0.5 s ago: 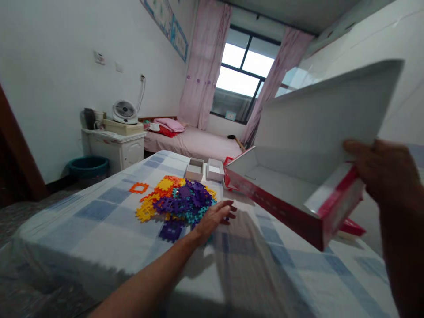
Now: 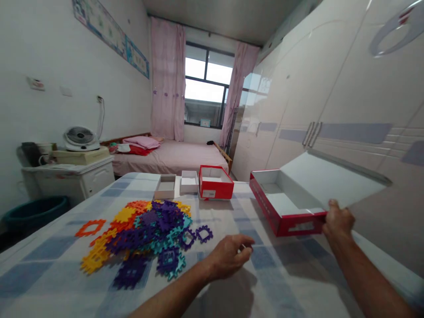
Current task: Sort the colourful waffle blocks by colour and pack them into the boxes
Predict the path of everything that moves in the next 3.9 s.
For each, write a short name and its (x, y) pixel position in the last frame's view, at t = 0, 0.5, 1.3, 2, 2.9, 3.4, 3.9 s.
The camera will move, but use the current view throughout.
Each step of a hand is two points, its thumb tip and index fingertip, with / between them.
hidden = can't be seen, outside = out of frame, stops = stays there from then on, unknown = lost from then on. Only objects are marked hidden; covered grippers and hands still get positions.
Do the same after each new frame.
red shoebox with hinged lid: (295, 205) (252, 186) (249, 190) stops
flat crimson box lid: (307, 198) (307, 198) (307, 198) (307, 198) (308, 198) (317, 196) (295, 183)
left hand: (249, 249)/(258, 245) (243, 256)/(251, 249) stops
right hand: (328, 197)/(318, 197) (274, 178)/(272, 182) (302, 208)/(308, 209) (310, 208)/(312, 210) (317, 211)/(318, 212) (311, 203)/(315, 206) (285, 201)/(292, 199)

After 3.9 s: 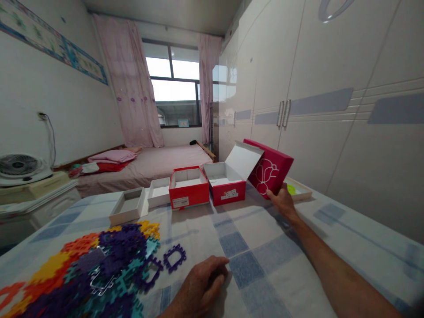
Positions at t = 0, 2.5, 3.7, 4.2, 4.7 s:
flat crimson box lid: (270, 168) (238, 179) stops
shallow beige box tray: (296, 190) (163, 213) (173, 180) (265, 197) (330, 210)
bunch of lime green waffle blocks: (290, 189) (127, 261) (130, 288) stops
left hand: (223, 278)/(232, 266) (146, 294)/(156, 282) (159, 273)/(165, 267) (190, 272)/(209, 278) (204, 280)/(220, 288)
right hand: (267, 190)/(274, 185) (149, 180)/(159, 176) unknown

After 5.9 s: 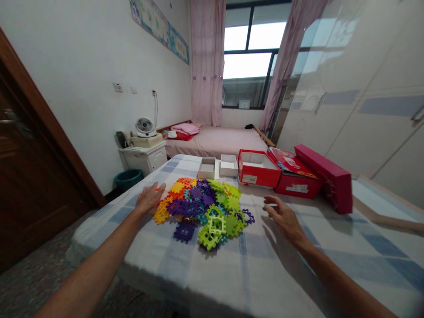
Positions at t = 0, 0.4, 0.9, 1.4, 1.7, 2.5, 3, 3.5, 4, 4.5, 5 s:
pile of colourful waffle blocks: (202, 208) (204, 210) (208, 212) (206, 213) (214, 211) (213, 210) (216, 212) (214, 212) (216, 214) stops
right hand: (267, 206)/(265, 201) (257, 210)/(253, 205) (256, 210)/(251, 207) stops

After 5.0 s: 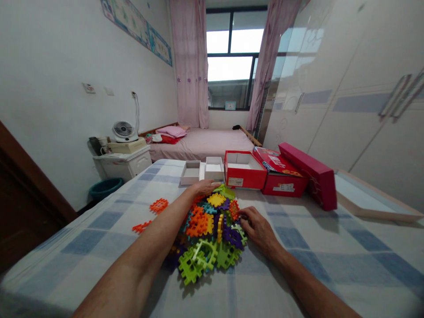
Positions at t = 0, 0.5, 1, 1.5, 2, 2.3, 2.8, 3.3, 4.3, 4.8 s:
pile of colourful waffle blocks: (200, 229) (201, 229) (199, 227) (205, 226) (210, 232) (209, 230) (214, 225) (212, 226) (216, 229) (216, 231)
right hand: (243, 219)/(237, 216) (243, 219)/(237, 216) (242, 219)/(238, 216) (242, 220)/(238, 215) (248, 218)/(242, 213) (248, 218)/(242, 211) (250, 217)/(244, 211) (251, 216)/(244, 211) (256, 212)/(251, 206) (257, 212)/(251, 206)

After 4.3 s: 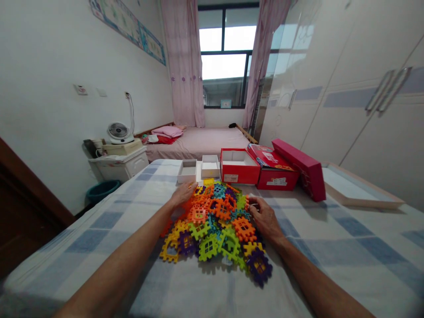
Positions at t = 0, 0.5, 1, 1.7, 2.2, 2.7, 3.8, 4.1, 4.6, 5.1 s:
small bunch of orange waffle blocks: hidden hidden hidden (258, 208) (258, 208) (258, 208) (258, 208) (258, 208) (257, 208) (242, 213)
left hand: (199, 183)/(200, 189) (225, 192)/(229, 196) (221, 179)/(220, 185) (180, 207)/(183, 197) (135, 220)/(136, 209) unknown
right hand: (250, 205)/(246, 200) (251, 205)/(246, 200) (254, 203)/(251, 198) (271, 201)/(267, 193) (318, 231)/(317, 220) (317, 230)/(316, 220) (317, 229)/(316, 220) (314, 227)/(311, 219) (259, 211)/(256, 200) (252, 210)/(242, 207)

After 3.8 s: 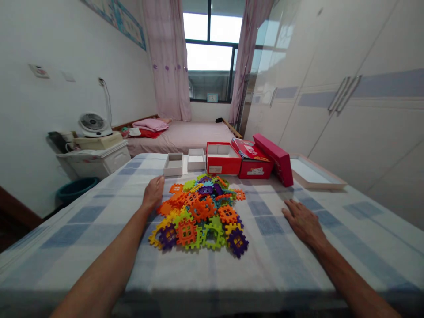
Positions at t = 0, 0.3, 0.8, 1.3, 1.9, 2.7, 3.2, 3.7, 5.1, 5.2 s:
small bunch of orange waffle blocks: (238, 194) (238, 194) (238, 195) (223, 198) (222, 198) (233, 192) (231, 214) (236, 201) (281, 193) (281, 193)
right hand: (284, 208)/(285, 202) (282, 207)/(281, 201) (239, 197)/(237, 188) (231, 195)/(223, 193) (227, 200)/(222, 194) (235, 189)/(232, 191) (231, 211)/(226, 208) (237, 196)/(236, 199) (241, 182)/(239, 180) (232, 178)/(231, 179)

